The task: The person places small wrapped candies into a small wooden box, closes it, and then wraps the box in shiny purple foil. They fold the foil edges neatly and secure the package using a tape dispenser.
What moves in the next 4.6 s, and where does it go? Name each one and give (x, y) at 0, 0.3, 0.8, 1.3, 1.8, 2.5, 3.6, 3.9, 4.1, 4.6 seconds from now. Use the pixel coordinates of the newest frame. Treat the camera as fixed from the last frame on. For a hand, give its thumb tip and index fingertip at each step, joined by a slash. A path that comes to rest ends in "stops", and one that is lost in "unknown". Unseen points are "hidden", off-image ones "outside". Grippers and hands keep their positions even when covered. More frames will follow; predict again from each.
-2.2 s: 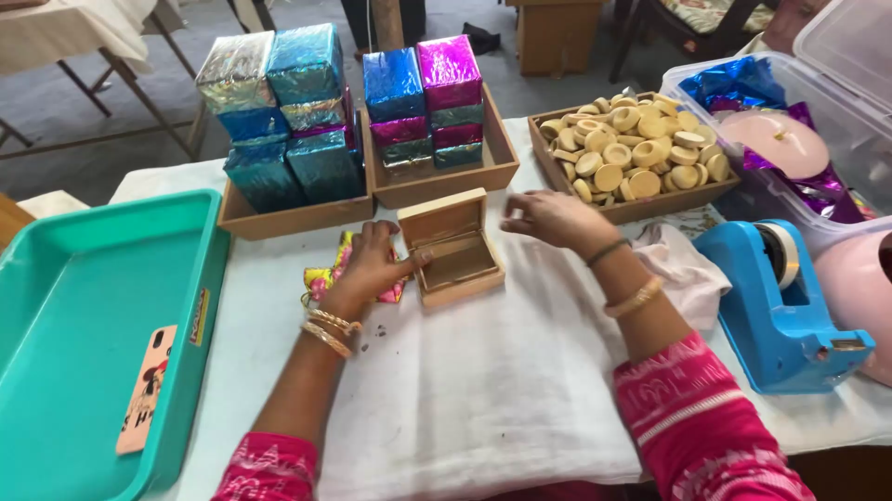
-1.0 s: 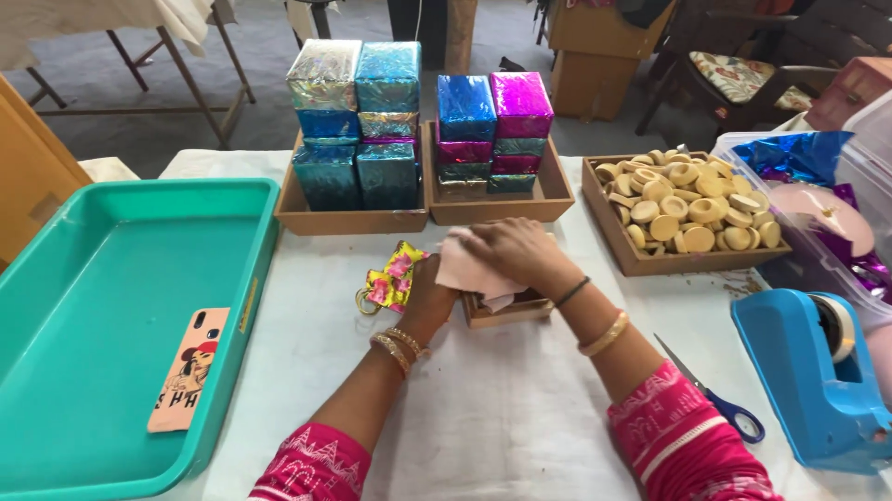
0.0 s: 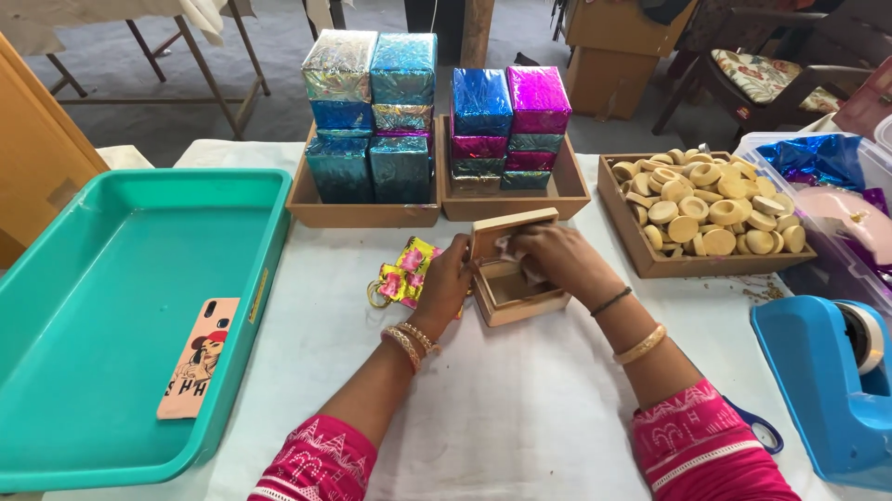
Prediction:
small hinged wooden box: (513, 276) (521, 259) (526, 262) (539, 267) (576, 257) stops
pale pink cloth: (513, 252) (511, 256) (507, 263) (507, 290) (638, 306) (625, 294) stops
yellow floral drawstring pouch: (406, 274) (406, 274) (406, 274) (406, 274) (410, 274) (472, 300) (533, 238) (539, 271) stops
left hand: (480, 260)/(473, 246) (474, 261)/(473, 244) (478, 260)/(472, 245) (478, 262)/(474, 243) (477, 258)/(465, 242) (487, 276)/(490, 268) (497, 257)/(488, 233) (502, 256)/(499, 253) (508, 269)/(502, 263) (506, 264)/(492, 267)
right hand: (524, 260)/(511, 254) (487, 285)/(482, 266) (514, 280)/(509, 274) (509, 332)/(502, 328) (588, 292)/(600, 278) (515, 308)/(492, 264) (528, 234)/(529, 220) (529, 264)/(519, 225) (524, 256)/(518, 242) (531, 226)/(551, 203)

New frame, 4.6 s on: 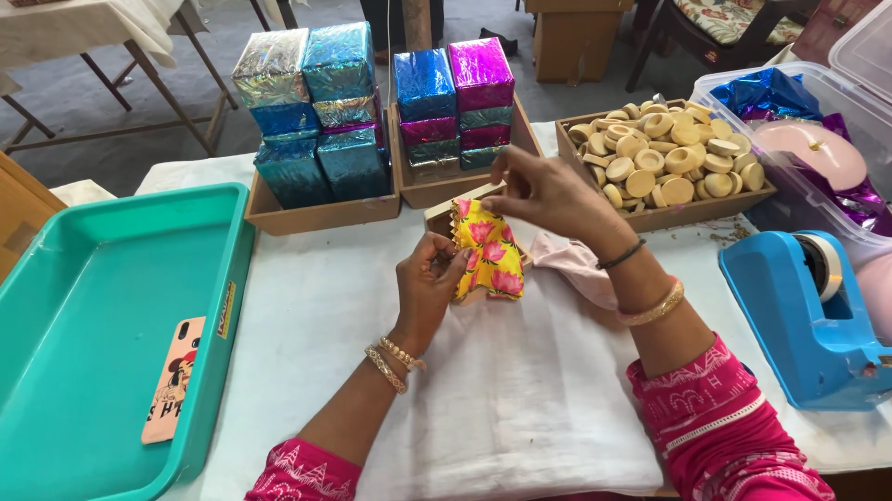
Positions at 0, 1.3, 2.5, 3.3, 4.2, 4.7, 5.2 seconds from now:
yellow floral drawstring pouch: (486, 250) (505, 249) (515, 246) (512, 250) (507, 261) (501, 263) (491, 247)
dark bead string: hidden hidden outside outside (471, 218) (460, 242) hidden
left hand: (468, 251)/(454, 256) (472, 269)/(482, 233) (484, 259)/(493, 244) (490, 265)/(496, 235) (502, 277)/(493, 234) (490, 266)/(482, 237) (477, 255)/(477, 221)
right hand: (484, 209)/(502, 183) (679, 183)/(687, 174) outside outside (468, 145)/(468, 144) (468, 225)/(467, 218) (491, 237)/(461, 188)

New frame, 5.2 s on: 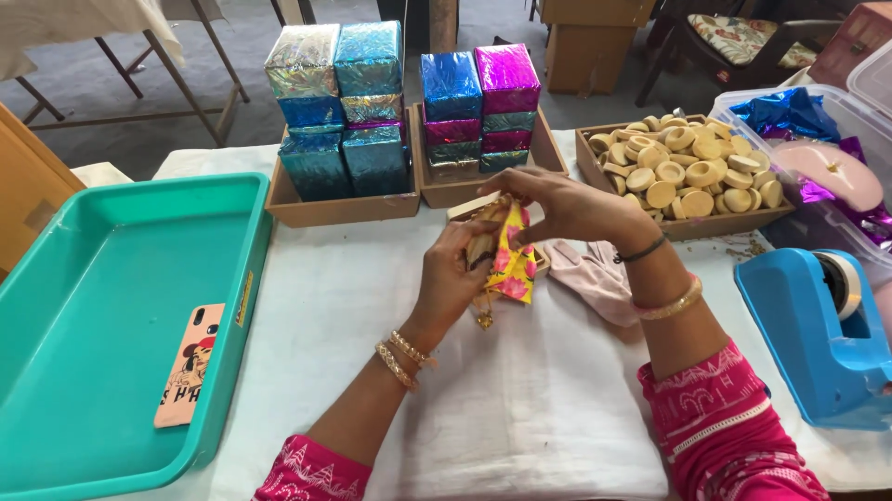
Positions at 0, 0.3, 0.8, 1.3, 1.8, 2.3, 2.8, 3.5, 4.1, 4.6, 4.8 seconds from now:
small hinged wooden box: (477, 220) (477, 220) (477, 220) (477, 220) (477, 220) (477, 220) (477, 220) (477, 220) (486, 253) stops
yellow floral drawstring pouch: (509, 253) (507, 241) (480, 246) (473, 241) (476, 238) (484, 246) (489, 260) (495, 251) (494, 260) stops
left hand: (493, 260)/(495, 227) (490, 243)/(480, 207) (446, 228)/(447, 210) (437, 223)/(429, 216) (401, 199)/(395, 204) (452, 229)/(450, 227) (471, 242)/(462, 219) (484, 232)/(488, 207) (481, 259)/(482, 233) (492, 271)/(492, 253) (487, 276)/(488, 266)
right hand: (510, 244)/(484, 194) (508, 202)/(512, 186) (496, 219)/(485, 181) (495, 203)/(490, 189) (508, 188)/(515, 187) (497, 196)/(503, 185) (493, 238)/(477, 201) (495, 220)/(480, 199) (500, 245)/(491, 233) (500, 253)/(492, 243) (505, 250)/(497, 240)

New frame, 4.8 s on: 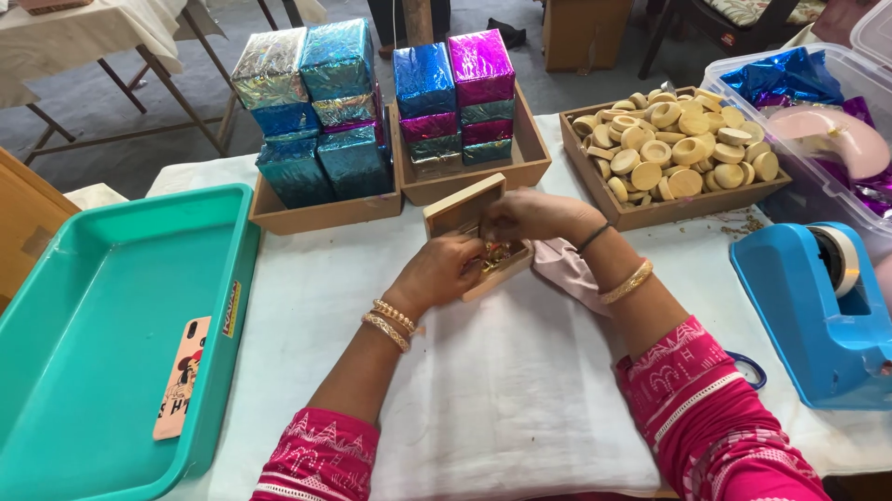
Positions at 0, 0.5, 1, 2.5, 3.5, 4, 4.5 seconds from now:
small hinged wooden box: (477, 239) (473, 238) (475, 239) (498, 246) (492, 240) (498, 235) (502, 237)
left hand: (481, 268)/(481, 258) (478, 258)/(478, 254) (462, 225)/(451, 190) (487, 264)/(480, 231) (490, 277)/(492, 217) (491, 277)/(493, 228) (496, 276)/(496, 230)
right hand: (498, 241)/(490, 232) (494, 245)/(490, 235) (487, 247)/(490, 242) (527, 235)/(543, 242) (530, 225)/(532, 212) (506, 233)/(510, 201) (699, 56)/(704, 55)

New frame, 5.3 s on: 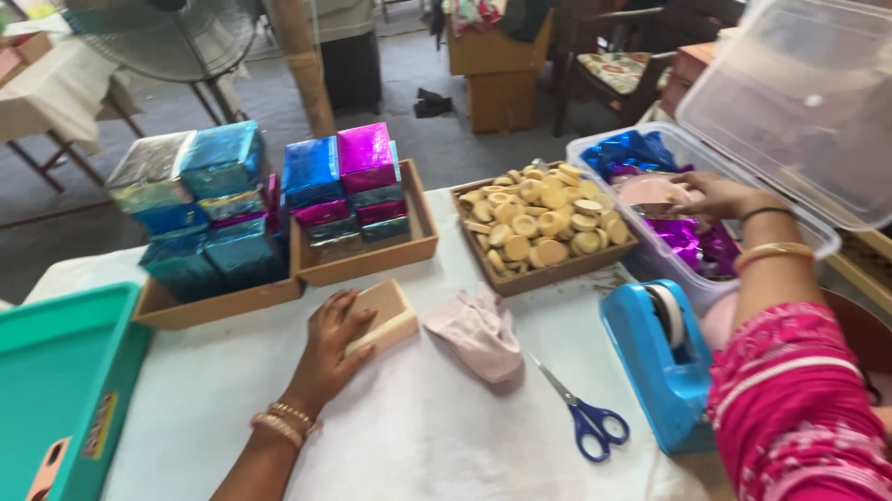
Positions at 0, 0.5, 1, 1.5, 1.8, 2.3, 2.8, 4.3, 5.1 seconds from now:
small hinged wooden box: (379, 319) (355, 326) stops
purple and silver foil sheet: (690, 239) (690, 239) (674, 233) (671, 237) (676, 236) (665, 211) (614, 163) (484, 387) (429, 367)
round pink lid: (655, 192) (652, 198) (660, 189) (660, 188) (663, 186) (674, 180) (674, 200) (625, 227) (625, 227)
left hand: (375, 351)/(374, 313) (478, 230)/(474, 223) (623, 186)/(626, 174) (644, 191)/(637, 181) (653, 217)/(651, 209) (625, 175)/(625, 167) (558, 127)/(559, 120) (386, 275)/(385, 267) (374, 304)/(368, 274)
right hand: (671, 212)/(668, 184) (668, 210)/(669, 199) (683, 190)/(678, 195) (687, 200)/(677, 190) (678, 198)/(681, 189) (690, 191)/(688, 189) (681, 197)/(685, 189) (434, 236)/(418, 225) (443, 286)/(438, 288)

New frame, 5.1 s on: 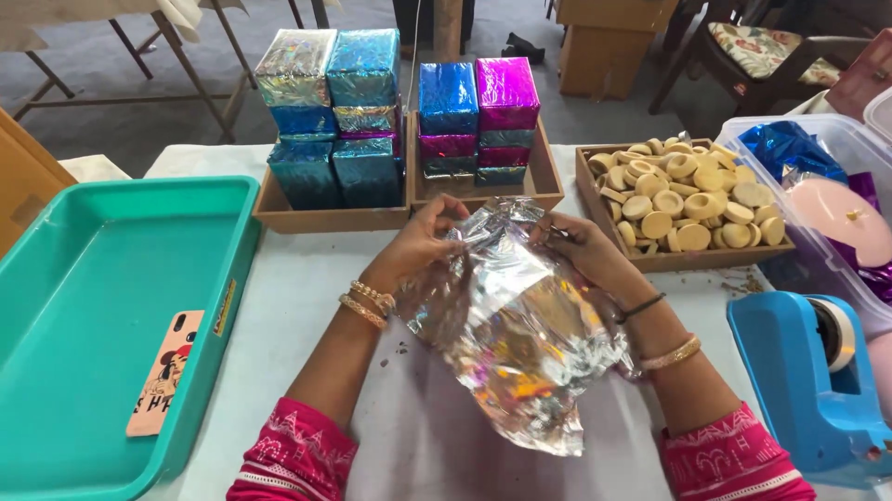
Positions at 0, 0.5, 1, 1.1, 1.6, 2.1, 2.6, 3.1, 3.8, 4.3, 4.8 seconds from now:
purple and silver foil sheet: (513, 320) (500, 296) (502, 302) (500, 301) (497, 301) (492, 303) (491, 296) (492, 297) (493, 294) (477, 283) (502, 275)
left hand: (465, 245)/(463, 214) (473, 212)/(479, 203) (479, 277)/(471, 238) (474, 262)/(467, 233) (503, 311)/(504, 234) (488, 314)/(507, 233) (497, 303)/(501, 224) (501, 308)/(504, 225) (495, 307)/(499, 235) (462, 253)/(476, 256) (465, 256)/(487, 264)
right hand: (541, 240)/(535, 241) (531, 247)/(521, 232) (538, 245)/(526, 227) (537, 246)/(526, 227) (537, 248)/(529, 215) (537, 252)/(535, 229) (506, 269)/(506, 224) (515, 257)/(527, 205) (562, 243)/(556, 176) (525, 282)/(496, 233) (519, 233)/(510, 215)

